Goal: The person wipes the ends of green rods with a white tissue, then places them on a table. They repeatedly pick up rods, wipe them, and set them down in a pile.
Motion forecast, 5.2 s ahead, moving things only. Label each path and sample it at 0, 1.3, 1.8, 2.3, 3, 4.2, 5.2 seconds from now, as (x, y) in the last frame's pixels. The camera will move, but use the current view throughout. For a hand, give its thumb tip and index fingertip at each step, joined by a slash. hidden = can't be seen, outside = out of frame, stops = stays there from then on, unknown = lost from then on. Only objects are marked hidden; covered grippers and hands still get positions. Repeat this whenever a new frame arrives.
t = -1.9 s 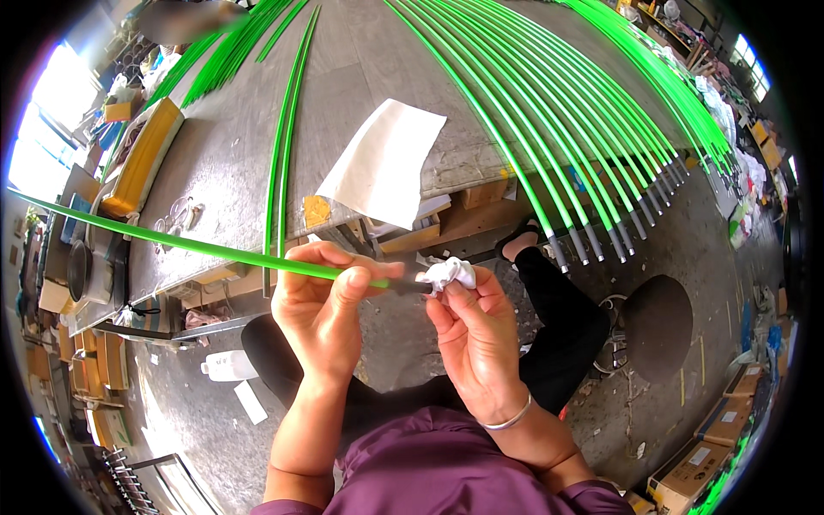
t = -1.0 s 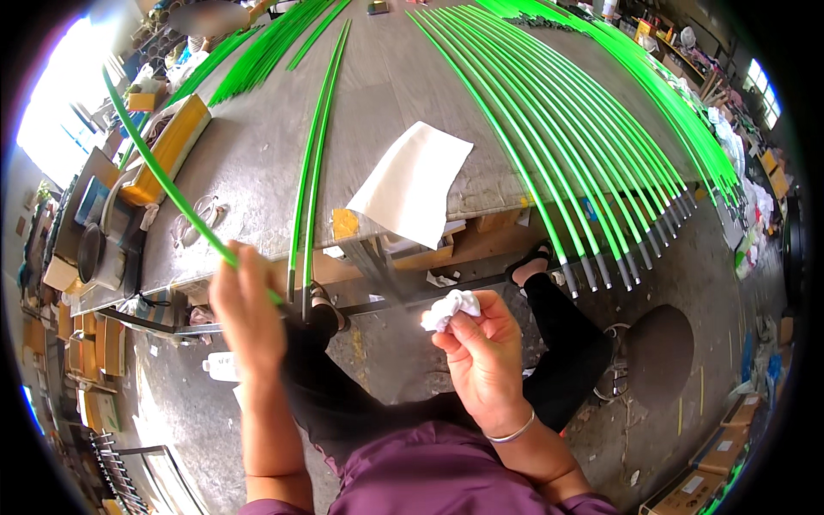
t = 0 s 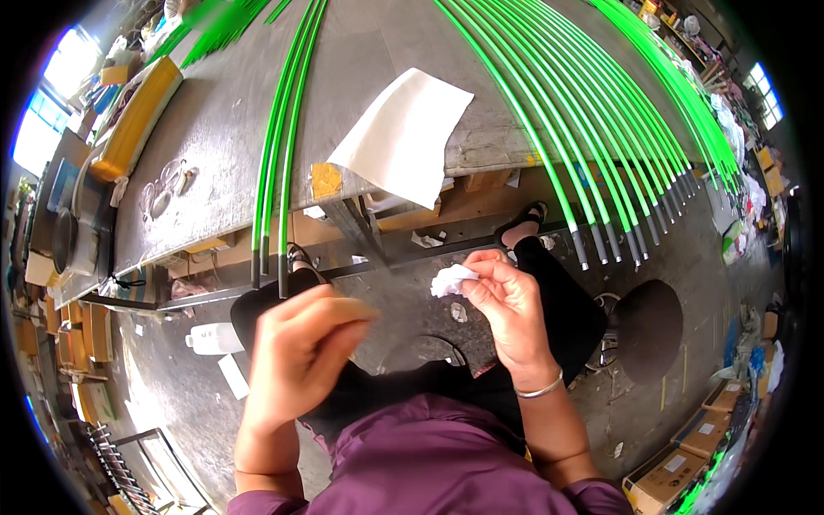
green rod with dark tip: (510, 98) (510, 98) (510, 98) (510, 98) outside hidden outside
crumpled white tissue: (452, 279) (435, 288) (438, 293) (461, 324) (453, 320) (450, 315) (444, 301)
left hand: (356, 320)/(361, 304) (420, 294)/(421, 289) (430, 299)/(429, 286) (522, 255)/(518, 245) (466, 113)/(482, 108) unknown
right hand: (464, 286)/(460, 275) (454, 282)/(459, 277) (471, 294)/(472, 282) (468, 316)/(464, 306) (462, 320)/(458, 314) (457, 316)/(454, 311) (453, 302)/(445, 297)

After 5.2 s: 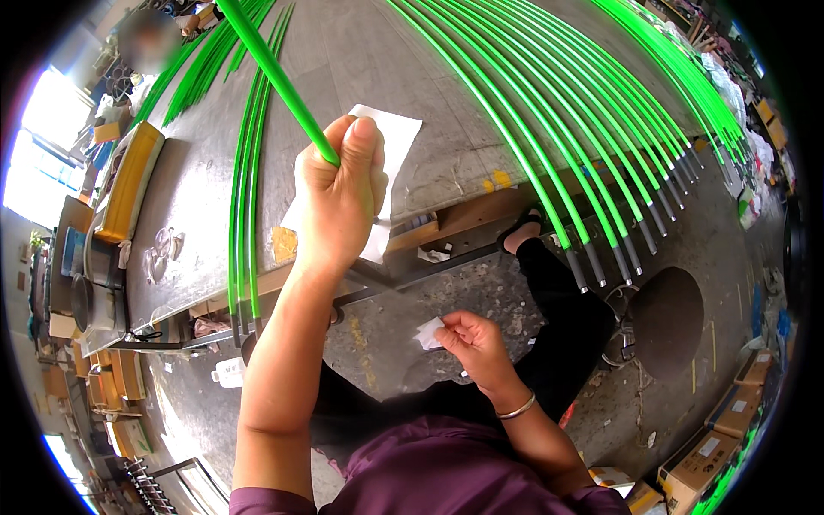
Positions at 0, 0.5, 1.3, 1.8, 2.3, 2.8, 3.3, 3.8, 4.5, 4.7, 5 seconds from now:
green rod with dark tip: (257, 51) (233, 60) (176, 73) (186, 105) (198, 117) (216, 102) (227, 100) (198, 93) (284, 11) outside outside
crumpled white tissue: (429, 333) (418, 327) (435, 318) (450, 286) (407, 273) (413, 279) (415, 278) (446, 198) hidden hidden hidden
left hand: (361, 116)/(372, 163) (355, 120)/(368, 165) (338, 134)/(354, 166) (311, 176)/(322, 149) (315, 203)/(319, 194) (333, 198)/(326, 192) (350, 199)/(331, 196) (301, 161)/(295, 165) (382, 137)/(386, 124) (401, 149)/(387, 116) (433, 162)/(415, 153)
right hand: (437, 334)/(431, 329) (425, 329)/(423, 322) (445, 324)/(443, 315) (468, 293)/(459, 279) (413, 274)/(407, 266) (415, 277)/(411, 271) (417, 276)/(415, 270) (455, 189)/(452, 176) (248, 23)/(247, 117) (297, 13)/(301, 110) outside/(371, 107)

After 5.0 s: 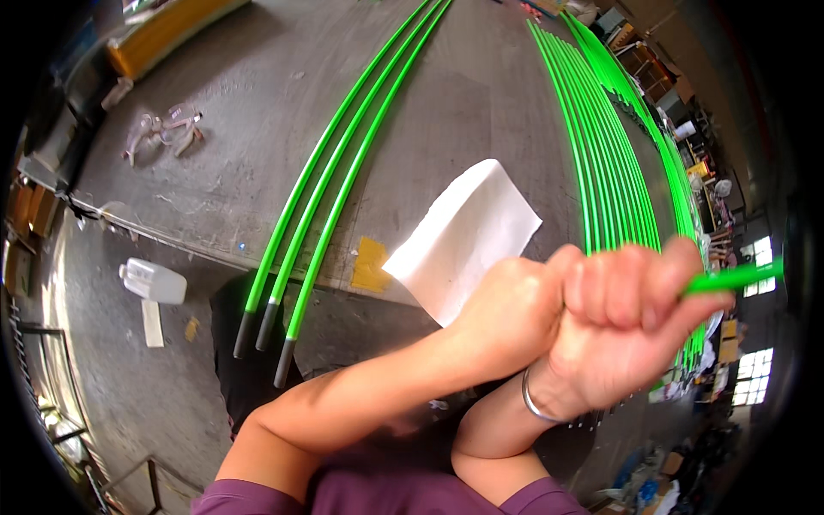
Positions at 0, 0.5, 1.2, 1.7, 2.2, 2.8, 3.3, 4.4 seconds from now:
green rod with dark tip: (740, 277) (732, 272) (728, 193) hidden hidden (568, 306) (574, 325) (623, 97)
left hand: (572, 301)/(566, 285) (594, 313)/(576, 304) (518, 268)/(534, 188) unknown
right hand: (727, 295)/(655, 317) (737, 290)/(684, 327) (705, 218)/(646, 247) (622, 216)/(610, 188) (611, 212)/(606, 171) (595, 293)/(634, 312) (614, 312)/(626, 305) (550, 327)/(500, 321)

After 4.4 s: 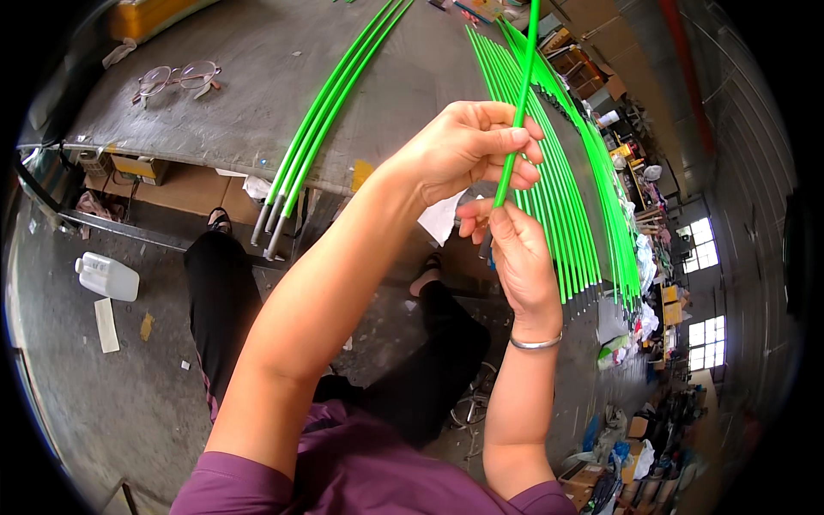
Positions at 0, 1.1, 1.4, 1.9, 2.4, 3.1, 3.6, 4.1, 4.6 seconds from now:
green rod with dark tip: (528, 64) (584, 120) (567, 341) (449, 347) (439, 339) (472, 362) (488, 327) (477, 176) (461, 172)
left hand: (527, 133)/(535, 137) (545, 213)/(543, 208) (418, 338)/(424, 330) (391, 341)/(391, 334) (394, 357)/(391, 313) (396, 348)/(401, 326) (373, 331)/(381, 320) (462, 263)/(484, 264) (465, 223)/(484, 223)
right hand: (499, 203)/(463, 212) (622, 198)/(595, 161) (755, 328)/(726, 265) (459, 351)/(442, 345) (517, 350)/(501, 357) (557, 354)/(537, 340) (595, 323)/(572, 308) (486, 343)/(478, 327) (457, 339)/(436, 335)

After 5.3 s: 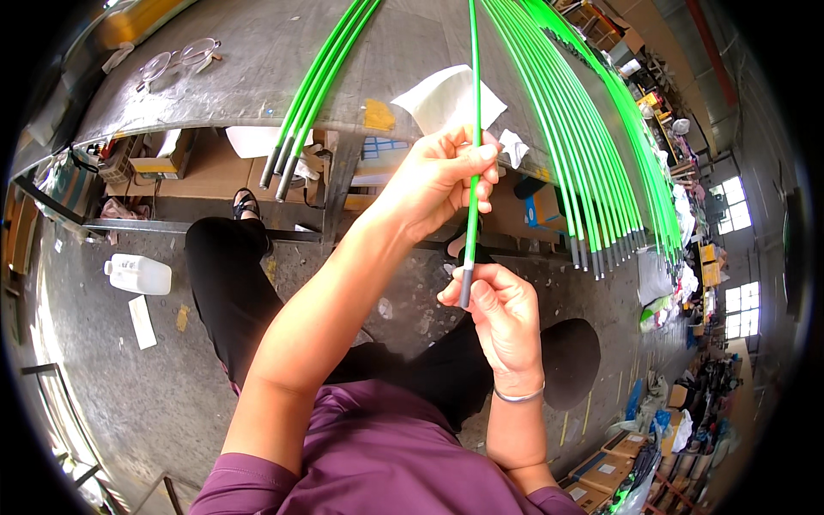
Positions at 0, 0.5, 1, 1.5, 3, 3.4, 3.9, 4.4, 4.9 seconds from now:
green rod with dark tip: (476, 90) (473, 87) (435, 42) (408, 40) (368, 49) (370, 52) (374, 54) (378, 47) outside
crumpled white tissue: (514, 147) (514, 147) (514, 147) (498, 215) (516, 226) (516, 228) (499, 238) (507, 243) (520, 246)
left hand: (493, 149)/(500, 146) (491, 144)/(502, 139) (458, 120)/(470, 108) (445, 95)/(452, 83) (453, 144)/(448, 132) (458, 153)/(454, 125) (450, 142)/(454, 111) (451, 138)/(451, 118) (491, 40)/(501, 56)
right hand: (477, 284)/(458, 273) (479, 280)/(454, 271) (544, 176)/(541, 168) (510, 217)/(517, 222) (503, 238)/(522, 235) (510, 238)/(521, 230) (501, 248)/(505, 236) (514, 251)/(507, 229) (521, 258)/(524, 236)

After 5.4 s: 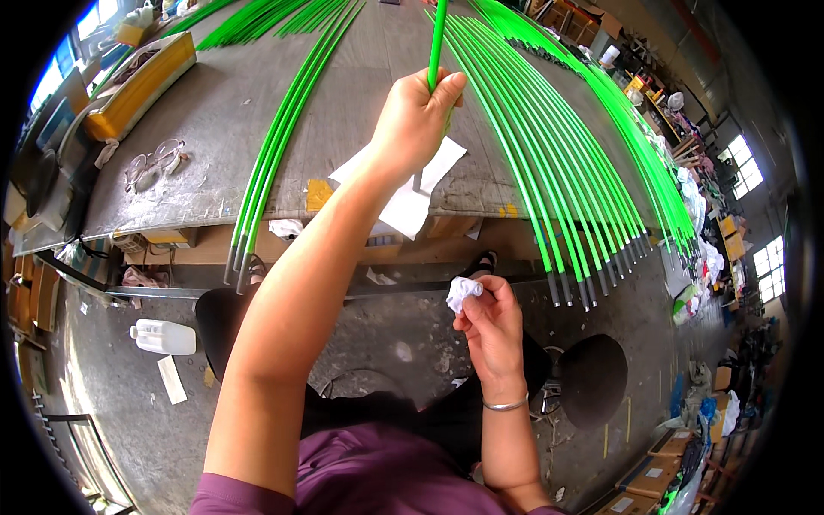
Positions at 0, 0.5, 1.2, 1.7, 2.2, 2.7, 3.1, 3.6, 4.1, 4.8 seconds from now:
green rod with dark tip: (439, 32) (475, 13) (473, 33) (433, 19) (273, 93) (282, 108) stops
green rod with dark tip: (502, 135) (502, 135) (502, 135) (502, 135) (502, 135) (502, 135) (504, 150) (459, 139) (444, 146) (451, 145)
crumpled white tissue: (462, 294) (454, 294) (471, 310) (461, 323) (432, 338) (431, 344) (450, 356) (497, 330) (481, 318) (458, 328)
left hand: (463, 76)/(456, 104) (509, 34)/(495, 68) (466, 98)/(476, 113) (447, 88)/(453, 93) (239, 180)/(238, 146) (362, 228)/(364, 208) (540, 244)/(531, 249) (501, 259)/(494, 251) (485, 265)/(473, 258) (482, 273)/(483, 253)
right hand: (467, 301)/(475, 280) (462, 297)/(464, 285) (478, 317)/(482, 302) (467, 328)/(470, 315) (441, 341)/(441, 332) (440, 348)/(441, 340) (461, 359)/(462, 355) (511, 334)/(511, 332) (478, 333)/(488, 329) (473, 335)/(472, 321)

